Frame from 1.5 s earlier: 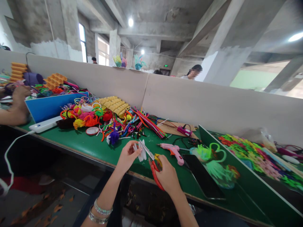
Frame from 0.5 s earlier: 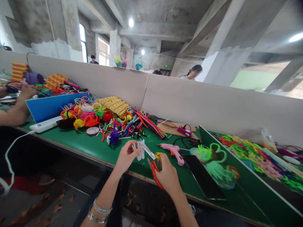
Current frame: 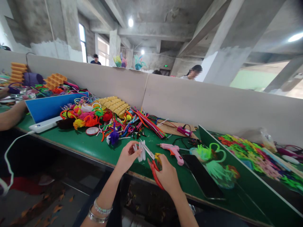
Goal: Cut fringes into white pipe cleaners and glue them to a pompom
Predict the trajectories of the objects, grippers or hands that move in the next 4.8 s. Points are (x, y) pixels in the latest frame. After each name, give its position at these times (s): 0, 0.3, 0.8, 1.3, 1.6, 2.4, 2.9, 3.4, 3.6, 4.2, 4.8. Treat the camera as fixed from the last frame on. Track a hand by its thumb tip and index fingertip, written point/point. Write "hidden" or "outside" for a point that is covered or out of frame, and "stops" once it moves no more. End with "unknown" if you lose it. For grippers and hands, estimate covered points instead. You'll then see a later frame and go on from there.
red and yellow scissors: (154, 159) (154, 159) (153, 159) (153, 160) (158, 157) (164, 156) (153, 161) (155, 158) stops
white pipe cleaner piece: (141, 152) (141, 152) (140, 152) (139, 152) (139, 151) (134, 148) (138, 148) (141, 149) (142, 151) stops
left hand: (142, 149)/(140, 145) (142, 149)/(140, 145) (141, 149)/(138, 145) (141, 149)/(139, 145) (140, 149)/(138, 145) (134, 147)/(133, 144) (138, 148)/(136, 146) (139, 149)/(138, 146) stops
right hand: (152, 162)/(155, 160) (152, 162)/(155, 161) (151, 163)/(154, 162) (151, 164)/(153, 163) (154, 160)/(157, 161) (166, 158)/(169, 152) (152, 164)/(154, 159) (154, 162)/(157, 157) stops

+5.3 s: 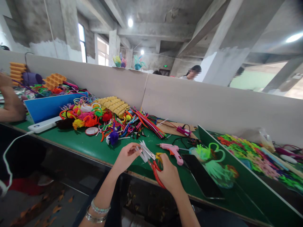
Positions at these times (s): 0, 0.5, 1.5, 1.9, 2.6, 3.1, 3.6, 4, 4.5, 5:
red and yellow scissors: (155, 159) (155, 159) (154, 160) (154, 161) (154, 161) (160, 156) (162, 154) (162, 157) (162, 156) (158, 156)
white pipe cleaner piece: (144, 152) (143, 153) (143, 152) (143, 153) (142, 153) (143, 153) (140, 151) (135, 149) (135, 150) (138, 150)
left hand: (142, 151)/(141, 147) (142, 151)/(141, 147) (140, 150)/(139, 148) (141, 151)/(140, 149) (141, 151)/(140, 148) (141, 151)/(139, 148) (139, 150)/(138, 147) (134, 148)/(132, 145) (134, 148)/(133, 146) (137, 149)/(136, 146)
right hand: (154, 163)/(156, 158) (154, 163)/(156, 159) (153, 164)/(155, 162) (153, 164)/(155, 160) (152, 164)/(155, 165) (156, 159)/(160, 158) (159, 157)/(167, 151) (171, 163)/(164, 152) (170, 160)/(168, 152) (155, 159)/(161, 155)

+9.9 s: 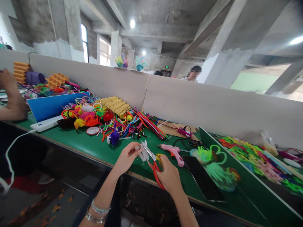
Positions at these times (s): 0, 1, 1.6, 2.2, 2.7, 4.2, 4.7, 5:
red and yellow scissors: (155, 160) (163, 159) (167, 157) (164, 159) (163, 161) (157, 158) stops
white pipe cleaner piece: (143, 152) (140, 151) (139, 148) (149, 162) (153, 161) (142, 148) (146, 151) (146, 152)
left hand: (142, 150)/(141, 147) (139, 148)/(138, 145) (139, 147)/(134, 141) (150, 160)/(149, 152) (152, 171)/(155, 155) (141, 148)/(141, 144) (145, 150)/(143, 146) (146, 150)/(143, 146)
right hand: (153, 163)/(157, 161) (172, 161)/(169, 152) (167, 158)/(172, 154) (154, 161)/(157, 161) (155, 162)/(157, 160) (155, 161)/(159, 156) (155, 161)/(159, 157) (155, 162)/(158, 159)

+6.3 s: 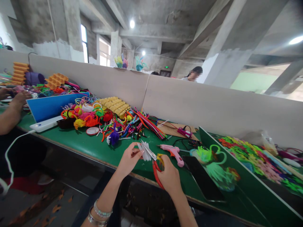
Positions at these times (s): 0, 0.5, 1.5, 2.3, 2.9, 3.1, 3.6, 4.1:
red and yellow scissors: (155, 159) (156, 159) (166, 156) (160, 157) (157, 157) (158, 157) (158, 157) (161, 156)
white pipe cleaner piece: (145, 152) (144, 151) (137, 148) (140, 149) (143, 152) stops
left hand: (145, 150)/(142, 146) (144, 150)/(142, 146) (136, 146)/(133, 138) (140, 147)/(139, 145) (143, 151)/(144, 149) (143, 151)/(144, 149) (143, 151)/(144, 149) (143, 149)/(142, 146)
right hand: (156, 163)/(158, 160) (157, 164)/(158, 161) (174, 159)/(174, 153) (157, 160)/(163, 155) (155, 160)/(160, 156) (156, 160)/(160, 157) (156, 160)/(160, 157) (158, 159)/(164, 154)

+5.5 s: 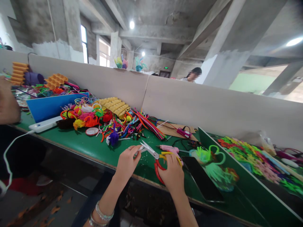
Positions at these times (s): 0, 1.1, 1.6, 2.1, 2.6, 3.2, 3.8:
red and yellow scissors: (158, 157) (161, 156) (168, 154) (156, 160) stops
right hand: (159, 161)/(162, 157) (160, 159)/(167, 153) (167, 157)/(174, 154) (154, 162)/(158, 157) (154, 160)/(160, 156) (154, 161)/(158, 158) (154, 162)/(158, 159)

